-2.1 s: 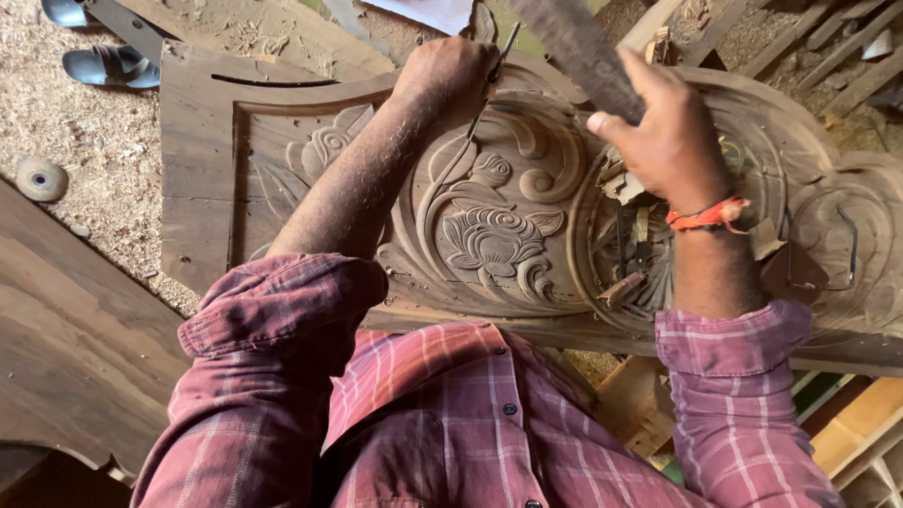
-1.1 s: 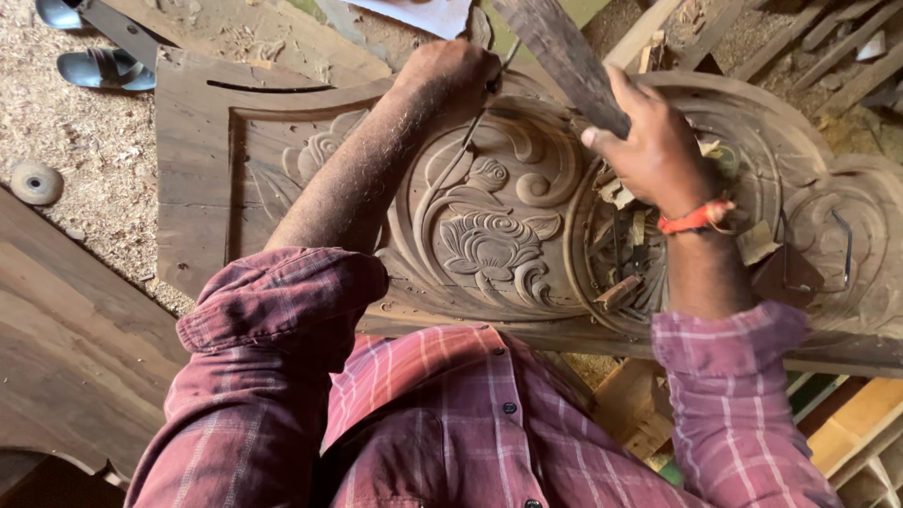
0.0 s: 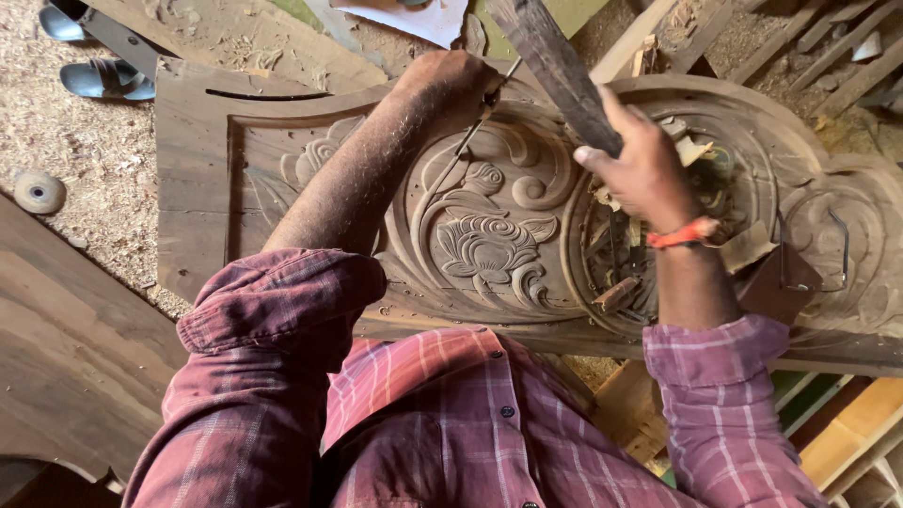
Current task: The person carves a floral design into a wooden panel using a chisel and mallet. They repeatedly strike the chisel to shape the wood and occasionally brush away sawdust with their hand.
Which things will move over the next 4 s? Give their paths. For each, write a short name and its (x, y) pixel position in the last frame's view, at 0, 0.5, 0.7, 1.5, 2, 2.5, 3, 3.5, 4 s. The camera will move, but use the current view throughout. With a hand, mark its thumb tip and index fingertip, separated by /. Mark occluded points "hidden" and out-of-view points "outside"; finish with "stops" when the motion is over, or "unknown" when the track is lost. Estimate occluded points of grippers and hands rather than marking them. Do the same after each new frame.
dark wooden mallet stick: (557, 73) (607, 67) (557, 78) (563, 81) (620, 72) (559, 94) (576, 87) (626, 81) (550, 98)
thin metal chisel: (488, 104) (491, 101) (489, 105) (488, 107) (486, 109) (486, 113) (483, 113) (483, 115) (477, 119)
left hand: (487, 90)/(485, 92) (488, 97)/(487, 94) (482, 96)/(484, 97) (480, 102)/(480, 100) (478, 106)/(475, 106) (477, 106)/(470, 112) (480, 110)/(472, 111) stops
right hand: (577, 149)/(595, 70) (594, 137)/(622, 66) (580, 155)/(598, 81) (586, 158)/(609, 87) (601, 133)/(629, 74) (578, 166)/(604, 95) (580, 165)/(610, 94) (602, 141)/(656, 79) (573, 180)/(596, 110)

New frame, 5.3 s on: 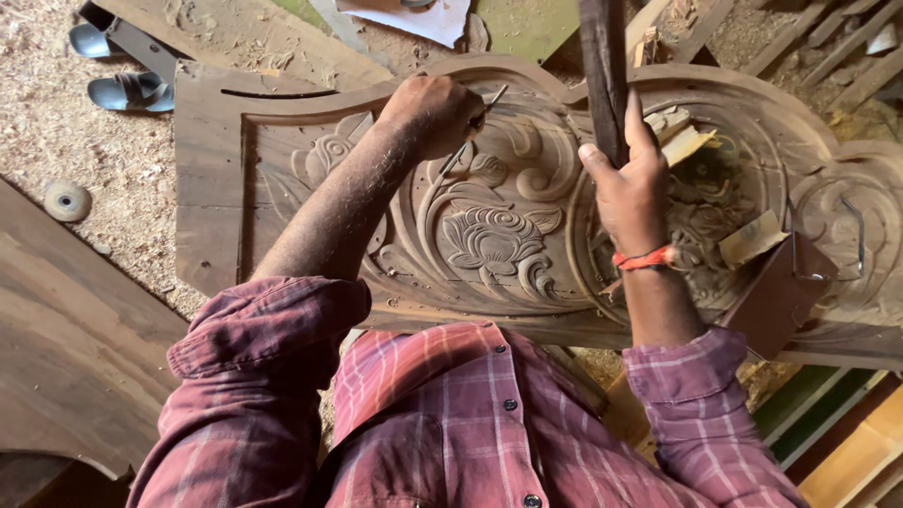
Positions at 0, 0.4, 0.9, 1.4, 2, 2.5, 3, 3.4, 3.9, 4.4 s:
dark wooden mallet stick: (604, 78) (585, 82) (544, 102) (591, 81) (551, 86) (532, 111) (602, 125) (581, 216) (557, 243) (556, 241)
thin metal chisel: (474, 127) (474, 126) (472, 125) (470, 127) (467, 123) (467, 124) (365, 194) (390, 258) (376, 259) (382, 266)
left hand: (469, 116)/(463, 122) (470, 121)/(466, 124) (472, 124)/(463, 125) (463, 124)/(463, 126) (465, 124)/(461, 125) (461, 123)/(456, 126) (375, 215)/(377, 210) (397, 263)/(399, 253) (382, 259)/(384, 259) (386, 256)/(387, 261)
right hand: (589, 143)/(636, 76) (581, 156)/(617, 91) (567, 182)/(588, 113) (580, 150)/(626, 90) (563, 170)/(592, 101) (559, 183)/(578, 111) (583, 194)/(596, 156) (564, 260)/(584, 228) (544, 276)/(575, 258) (542, 276)/(586, 255)

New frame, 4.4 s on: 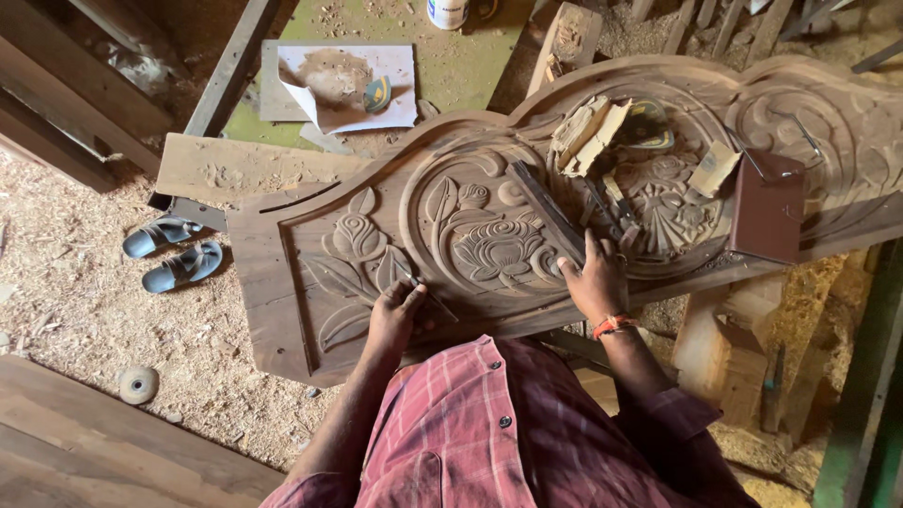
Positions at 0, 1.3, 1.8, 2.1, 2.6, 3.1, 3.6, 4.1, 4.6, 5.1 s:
thin metal chisel: (420, 288) (418, 270) (399, 254) (387, 249) (375, 245) (392, 245) (386, 276) stops
crumpled tan sandpaper sheet: (590, 135) (590, 135) (607, 115) (677, 142) (649, 210) stops
small folded sandpaper piece: (714, 169) (714, 169) (714, 169) (714, 166) (715, 160) (727, 150) (513, 277) (483, 231) (490, 197) (447, 209)
left hand: (422, 285)/(425, 291) (431, 279)/(436, 282) (419, 270)/(407, 264) (389, 270)/(378, 264) (373, 262)/(368, 258) (379, 268)/(373, 252) (506, 287)/(499, 270) (471, 259)/(456, 256) (478, 292)/(478, 285) (435, 303)/(414, 265)
right hand: (559, 259)/(588, 228) (610, 193)/(610, 206) (605, 130)/(620, 116) (687, 156)/(687, 162) (731, 165)/(734, 167) (732, 162)/(736, 151) (514, 264)/(498, 268) (495, 231)/(486, 226) (501, 206)/(496, 202) (457, 231)/(443, 214)

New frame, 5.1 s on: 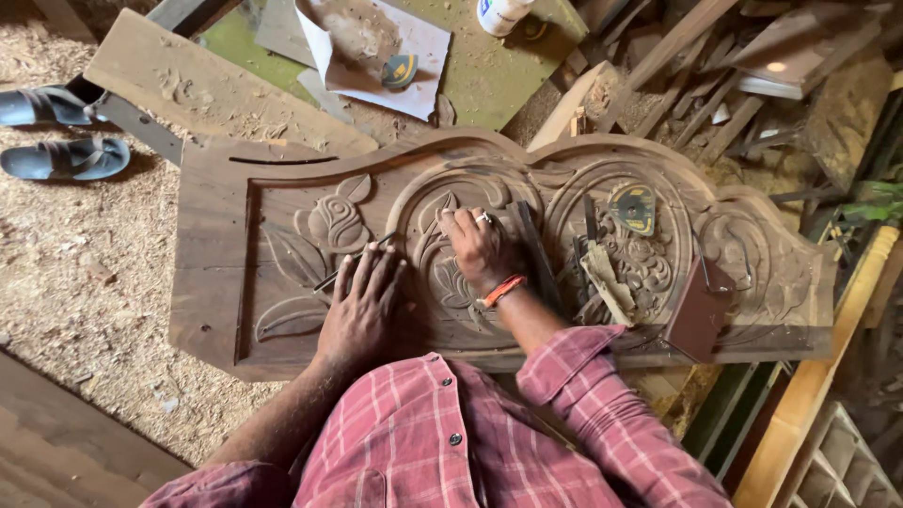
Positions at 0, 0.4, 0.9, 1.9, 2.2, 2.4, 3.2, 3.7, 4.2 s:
small folded sandpaper piece: (446, 216) (451, 212) (456, 203) (441, 192) (444, 190) (432, 222) (489, 273) stops
blue and yellow sanding disc piece: (399, 71) (399, 71) (399, 71) (399, 71) (399, 71) (399, 71) (411, 51) (475, 197) (452, 244)
left hand: (409, 307)/(399, 261) (412, 303)/(401, 257) (413, 303)/(402, 258) (414, 303)/(403, 259) (415, 302)/(404, 257) (416, 300)/(405, 256) (408, 57)/(423, 27) (457, 186)/(454, 186) (427, 300)/(415, 311)
right hand: (450, 241)/(442, 220) (464, 234)/(454, 207) (461, 236)/(451, 212) (447, 219)/(438, 203) (446, 213)/(440, 197) (450, 230)/(437, 213) (526, 301)/(530, 278) (479, 260)/(481, 244) (447, 236)/(446, 247)

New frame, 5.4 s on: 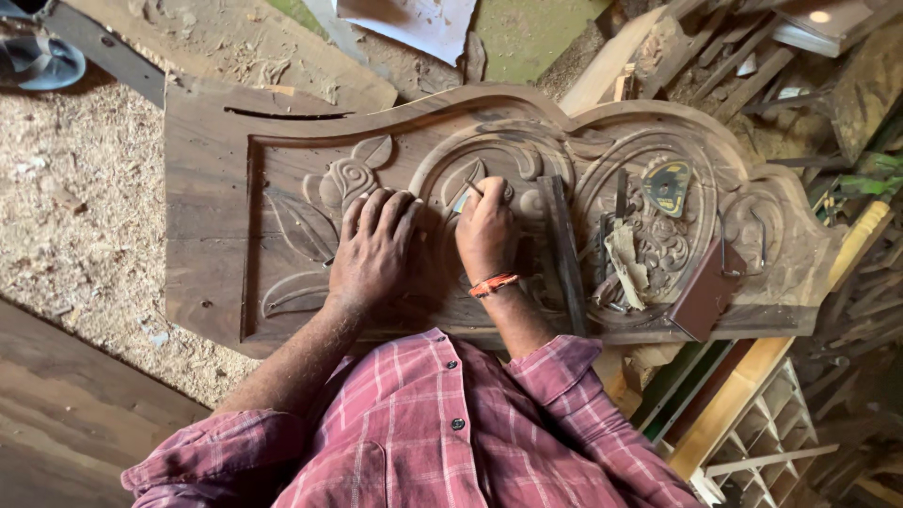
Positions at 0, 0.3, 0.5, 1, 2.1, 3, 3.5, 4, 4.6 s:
blue and yellow sanding disc piece: (467, 196) (514, 210) (507, 247) (511, 286) (537, 283) (542, 272) (525, 202) (531, 190) (535, 169)
left hand: (419, 236)/(412, 199) (423, 245)/(422, 206) (446, 278)/(445, 240) (483, 281)/(480, 282) (493, 278)/(494, 275) (482, 277)/(475, 271) (449, 261)/(452, 231) (459, 269)/(462, 237) (460, 267)/(464, 236)
right hand: (471, 192)/(481, 190) (505, 207)/(501, 202) (493, 245)/(495, 234) (515, 293)/(495, 270) (510, 286)/(508, 269) (523, 264)/(512, 261) (513, 202)/(511, 194) (524, 197)/(529, 187) (527, 176)/(536, 168)

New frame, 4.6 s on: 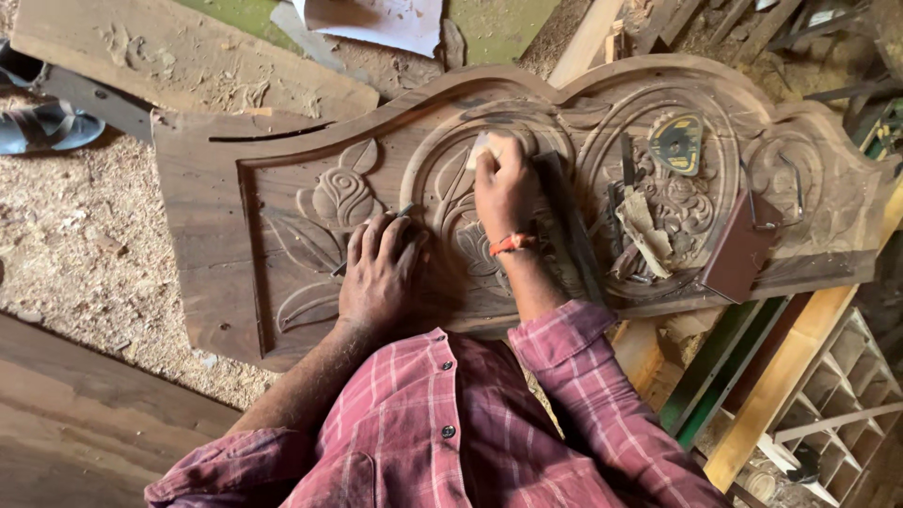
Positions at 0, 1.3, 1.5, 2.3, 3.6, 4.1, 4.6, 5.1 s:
blue and yellow sanding disc piece: (483, 150) (473, 164) (464, 185) (460, 174) (443, 186) (515, 168) (487, 174) (484, 180)
left hand: (423, 260)/(423, 229) (424, 263)/(422, 227) (425, 260)/(421, 227) (435, 282)/(419, 227) (422, 256)/(422, 229) (428, 258)/(432, 231) stops
right hand: (484, 157)/(493, 147) (471, 177)/(474, 165) (474, 171)/(480, 164) (466, 163)/(471, 153) (442, 186)/(446, 170) (513, 174)/(522, 166) (478, 166)/(495, 160) (485, 179)/(495, 175)

